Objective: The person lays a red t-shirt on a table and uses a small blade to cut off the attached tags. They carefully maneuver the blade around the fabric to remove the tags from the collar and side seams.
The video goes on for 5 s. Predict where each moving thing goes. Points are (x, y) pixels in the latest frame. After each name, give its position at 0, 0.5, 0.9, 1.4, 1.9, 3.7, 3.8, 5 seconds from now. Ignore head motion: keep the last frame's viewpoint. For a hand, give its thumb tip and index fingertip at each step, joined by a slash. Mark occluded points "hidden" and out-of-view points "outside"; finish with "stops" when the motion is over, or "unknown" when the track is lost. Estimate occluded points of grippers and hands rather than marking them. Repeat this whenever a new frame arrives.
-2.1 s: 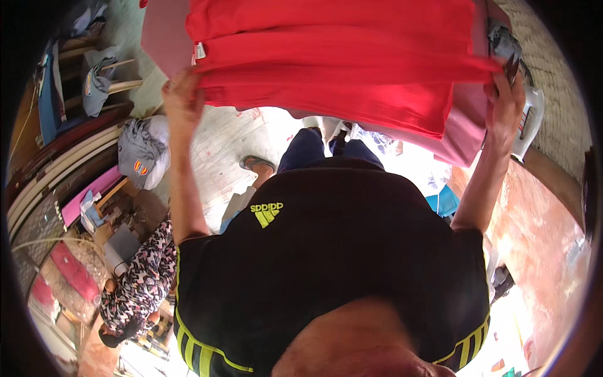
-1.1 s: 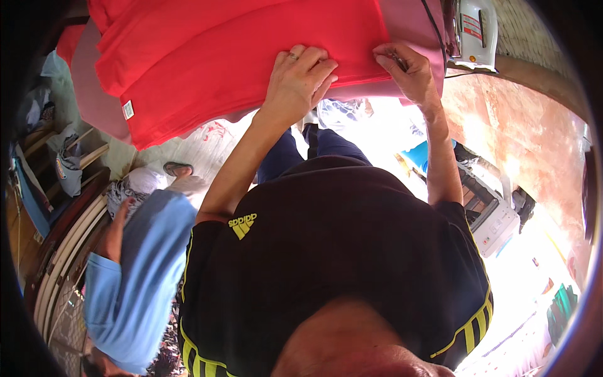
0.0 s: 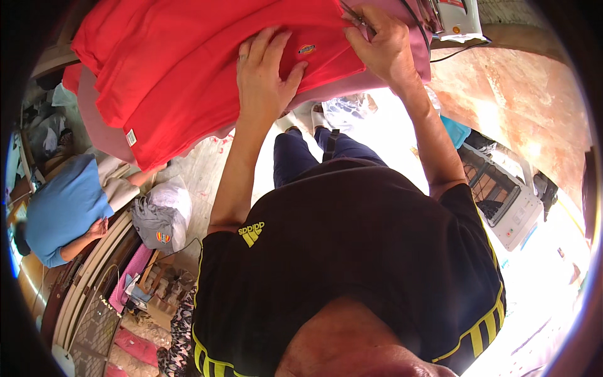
small metal thread snips: (358, 20) (353, 41) (356, 46) (342, 50) (326, 45) (355, 41) (355, 42) (339, 33)
left hand: (300, 60)/(293, 40) (325, 53)/(319, 38) (317, 48)/(314, 44) (300, 40)/(302, 35) (299, 37)/(296, 36) (298, 50)/(296, 43) (300, 47)/(297, 40) (274, 40)/(277, 42)
right hand: (354, 25)/(353, 15) (353, 45)/(340, 36) (346, 48)/(347, 35) (341, 56)/(342, 45) (329, 53)/(330, 41) (342, 51)/(341, 32) (341, 51)/(341, 32) (338, 40)/(339, 27)

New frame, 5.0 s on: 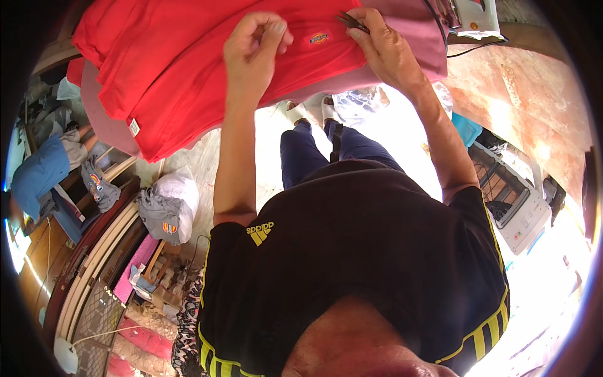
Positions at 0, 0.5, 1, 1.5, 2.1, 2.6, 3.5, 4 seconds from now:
red t-shirt: (200, 57) (204, 54) (207, 50) (209, 43) (208, 40) (206, 48) (221, 65) (230, 60)
small metal thread snips: (353, 23) (356, 26) (357, 27) (369, 33) (358, 29) (361, 22) (384, 36) (392, 7)
left hand: (284, 28)/(288, 30) (316, 35)/(319, 25) (305, 51)/(304, 47) (329, 40)/(331, 33) (317, 48)/(314, 21) (332, 38)/(333, 29) (239, 106)/(226, 97) (183, 134)/(161, 134)
right hand: (352, 30)/(353, 17) (360, 33)/(352, 20) (361, 33)/(353, 21) (371, 39)/(365, 26) (347, 30)/(351, 14) (353, 22)/(357, 15) (365, 41)/(370, 30) (380, 3)/outside

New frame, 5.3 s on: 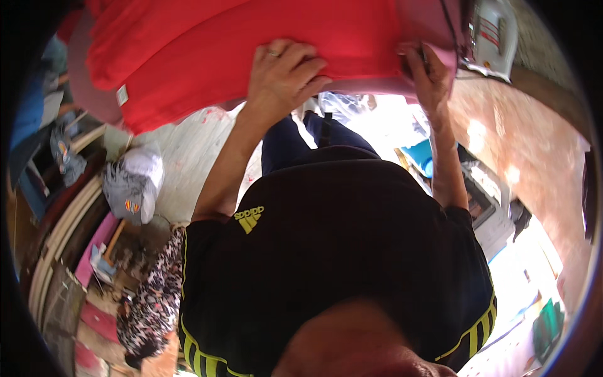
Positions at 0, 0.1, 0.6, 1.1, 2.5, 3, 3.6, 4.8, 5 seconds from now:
red t-shirt: (240, 47) (238, 40) (230, 19) (231, 16) (242, 3) (243, 9) (243, 12) (242, 12) (237, 15)
small metal thread snips: (421, 58) (425, 62) (415, 35) (405, 40) (373, 40) (376, 44) (386, 81) (372, 45) (370, 47)
left hand: (324, 78)/(321, 66) (322, 71)/(323, 63) (309, 3)/outside (326, 36)/(328, 23) (350, 27)/(354, 27) (349, 32)/(354, 32) (344, 50)/(356, 39) (355, 32)/(353, 31) (353, 29)/(352, 28)
right hand: (407, 52)/(400, 45) (408, 55)/(401, 47) (392, 37)/(403, 20) (385, 31)/(384, 16) (376, 48)/(384, 39) (377, 53)/(380, 40) (381, 75)/(384, 68) (377, 53)/(382, 45) (375, 53)/(378, 45)

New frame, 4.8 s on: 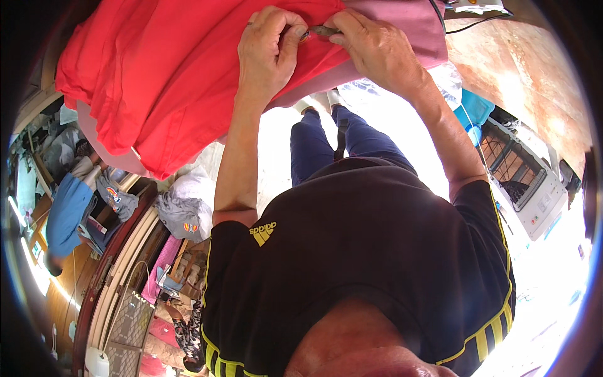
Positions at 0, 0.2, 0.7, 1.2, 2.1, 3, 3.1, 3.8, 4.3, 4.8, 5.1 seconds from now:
red t-shirt: (184, 68) (181, 73) (186, 72) (191, 91) (194, 89) (221, 55) (216, 60) (182, 72) (175, 68) (164, 74) (137, 93)
small metal thread snips: (323, 31) (325, 34) (349, 25) (350, 8) hidden (259, 18) (232, 54) (190, 142) (180, 134) (186, 133) (143, 127)
left hand: (300, 27)/(296, 27) (294, 26)/(293, 26) (277, 87)/(278, 78) (263, 71)/(256, 48) (103, 170)/(104, 157) (197, 150)/(173, 140) (197, 154)/(181, 148) (188, 156)/(175, 154) (192, 157)/(175, 150) (178, 155)/(173, 152) (153, 161)/(142, 163)
right hand: (333, 38)/(334, 26) (333, 38)/(332, 27) (340, 28)/(346, 12) (343, 18)/outside unknown

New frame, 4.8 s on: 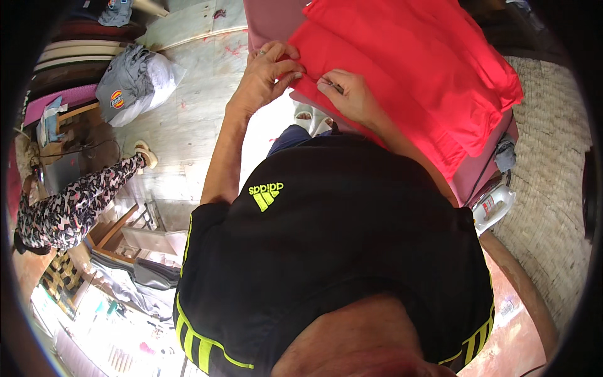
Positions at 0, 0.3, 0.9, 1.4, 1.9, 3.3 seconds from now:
red t-shirt: (405, 75) (414, 69) (429, 51) (424, 42) (419, 43) (420, 45)
small metal thread snips: (334, 87) (355, 49) (366, 1) (352, 12) (339, 14) (334, 21)
left hand: (297, 76)/(301, 71) (301, 55)/(306, 44) (323, 22)/(317, 11) (320, 14)/(324, 3) (320, 8)/(320, 5) (320, 18)/(319, 15)
right hand: (319, 85)/(323, 83) (342, 48)/(348, 49) (367, 4)/(371, 1) (346, 13)/(347, 7) (341, 19)/(345, 13) (337, 24)/(340, 19)

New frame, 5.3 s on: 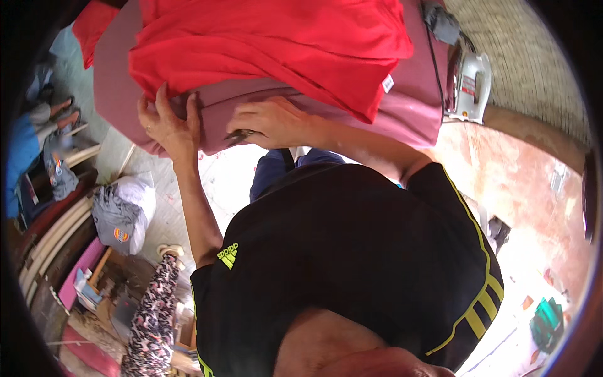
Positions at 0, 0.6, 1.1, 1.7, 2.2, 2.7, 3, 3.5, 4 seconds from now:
small metal thread snips: (239, 135) (376, 139) (402, 140) (397, 162) (420, 146) (426, 148) (423, 141) (411, 107) (420, 97)
mauve table cover cloth: (273, 94) (271, 119) (298, 122) (304, 121) (309, 111) (306, 106) (307, 104) (291, 111) (287, 110)
left hand: (195, 95)/(165, 82) (241, 174)/(235, 171) (235, 159)/(241, 162) (288, 167)/(282, 165) (356, 146)/(361, 142) (363, 140)/(370, 137) (377, 147)/(389, 143) (336, 150)/(338, 148) (329, 149)/(330, 155)
right hand: (244, 127)/(232, 122) (364, 138)/(368, 126) (391, 142)/(391, 136) (389, 160)/(392, 154) (417, 143)/(420, 140) (421, 144)/(416, 145) (421, 141)/(419, 139) (406, 102)/(413, 94) (408, 93)/(417, 81)

